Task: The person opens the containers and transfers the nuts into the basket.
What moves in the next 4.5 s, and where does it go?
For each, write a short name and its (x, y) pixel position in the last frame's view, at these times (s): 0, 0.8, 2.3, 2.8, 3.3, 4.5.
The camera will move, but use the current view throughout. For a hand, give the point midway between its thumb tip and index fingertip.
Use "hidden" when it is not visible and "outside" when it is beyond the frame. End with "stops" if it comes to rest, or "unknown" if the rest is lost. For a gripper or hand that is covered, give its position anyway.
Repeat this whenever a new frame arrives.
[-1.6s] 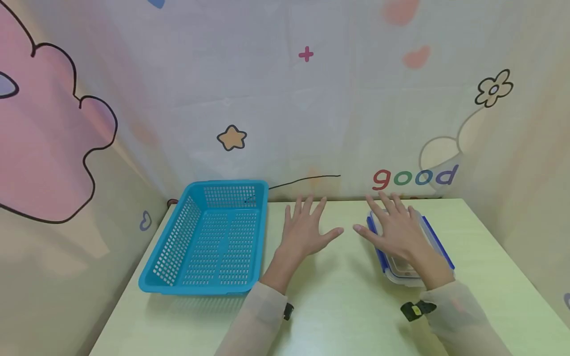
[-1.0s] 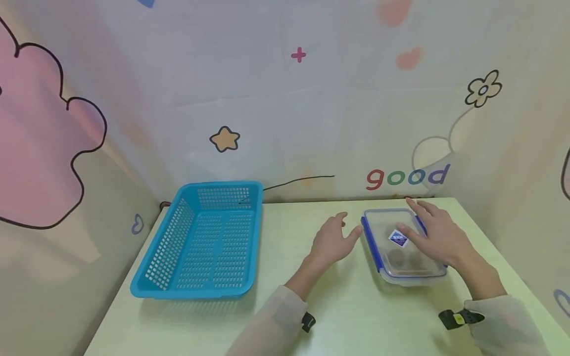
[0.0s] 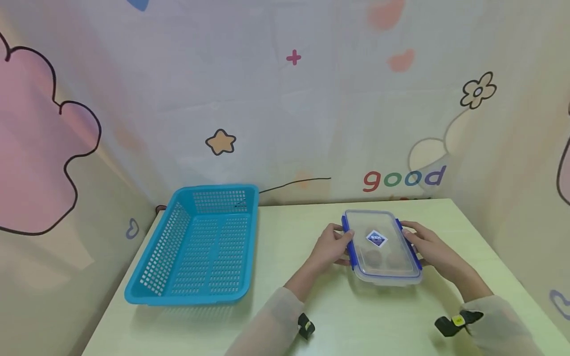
clear plastic container: (381, 255) (354, 250) (355, 250) (355, 249) (352, 249) (339, 254)
clear lid with blue rim: (380, 243) (353, 239) (354, 239) (354, 238) (352, 239) (342, 237)
left hand: (348, 226) (324, 224) (327, 228) (326, 228) (317, 230) (318, 232)
right hand: (397, 224) (370, 221) (370, 222) (367, 225) unknown

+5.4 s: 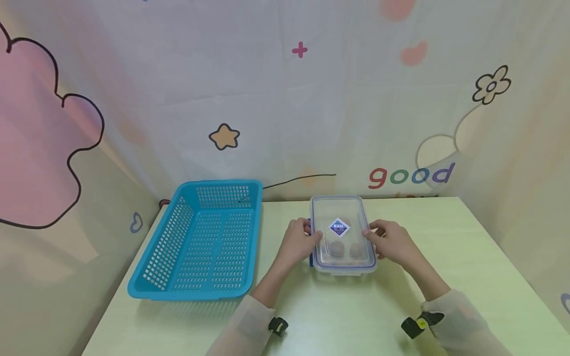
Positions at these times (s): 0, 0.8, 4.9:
clear lid with blue rim: (342, 231) (368, 206) (428, 253)
left hand: (316, 225) (338, 204) (401, 264)
right hand: (363, 228) (389, 204) (450, 251)

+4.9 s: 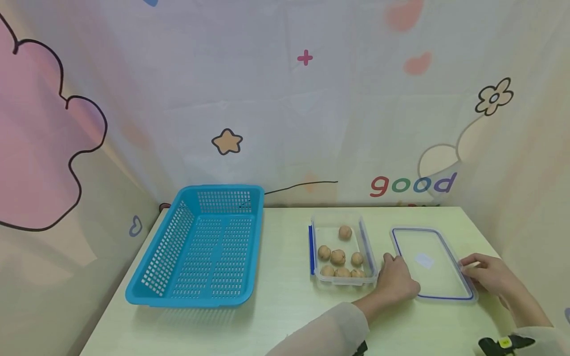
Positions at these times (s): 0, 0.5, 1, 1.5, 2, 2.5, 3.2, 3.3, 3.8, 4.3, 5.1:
left hand: (402, 274) (401, 270) (421, 278) (378, 240) (342, 216) (347, 221) (349, 231) (349, 232) (345, 231) (347, 223) (339, 225)
right hand: (452, 261) (453, 260) (455, 253) (413, 248) (377, 234) (363, 231) stops

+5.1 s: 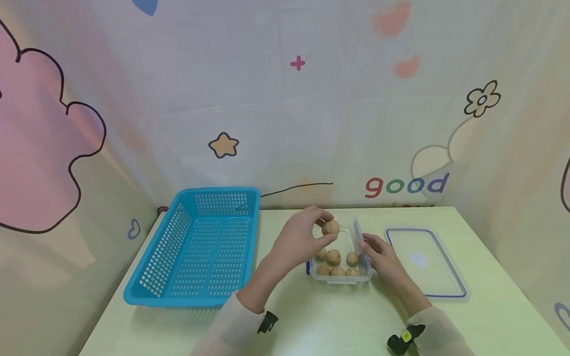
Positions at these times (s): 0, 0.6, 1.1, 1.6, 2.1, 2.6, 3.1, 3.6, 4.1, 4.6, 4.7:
walnut: (330, 228) (258, 218) (237, 229) (237, 233) (223, 224) stops
left hand: (333, 225) (266, 216) (246, 225) (244, 228) (243, 226) (277, 222) (330, 235) (355, 248) stops

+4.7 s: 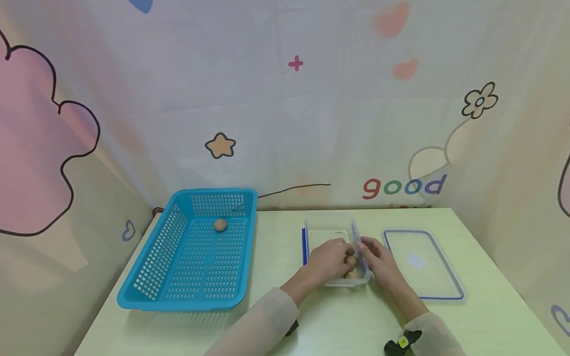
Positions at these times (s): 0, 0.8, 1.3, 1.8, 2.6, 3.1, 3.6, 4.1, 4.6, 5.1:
walnut: (350, 260) (350, 249) (323, 237) (270, 225) (246, 231) (243, 232) (239, 233) (233, 249) (226, 265) (226, 265)
left hand: (351, 254) (350, 244) (326, 234) (278, 222) (255, 227) (252, 228) (248, 229) (254, 220) (305, 221) (344, 238)

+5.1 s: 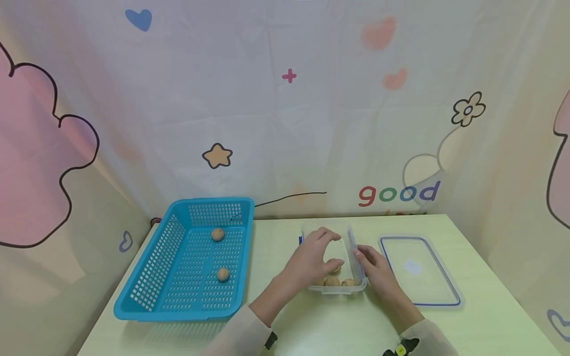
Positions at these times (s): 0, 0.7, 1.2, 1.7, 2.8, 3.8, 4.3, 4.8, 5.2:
walnut: (336, 269) (336, 269) (336, 265) (336, 267) (339, 261) (298, 240) (256, 236) (234, 242) (229, 247)
left hand: (340, 245) (344, 258) (340, 259) (336, 258) (343, 252) (304, 234) (265, 229) (244, 234) (239, 239)

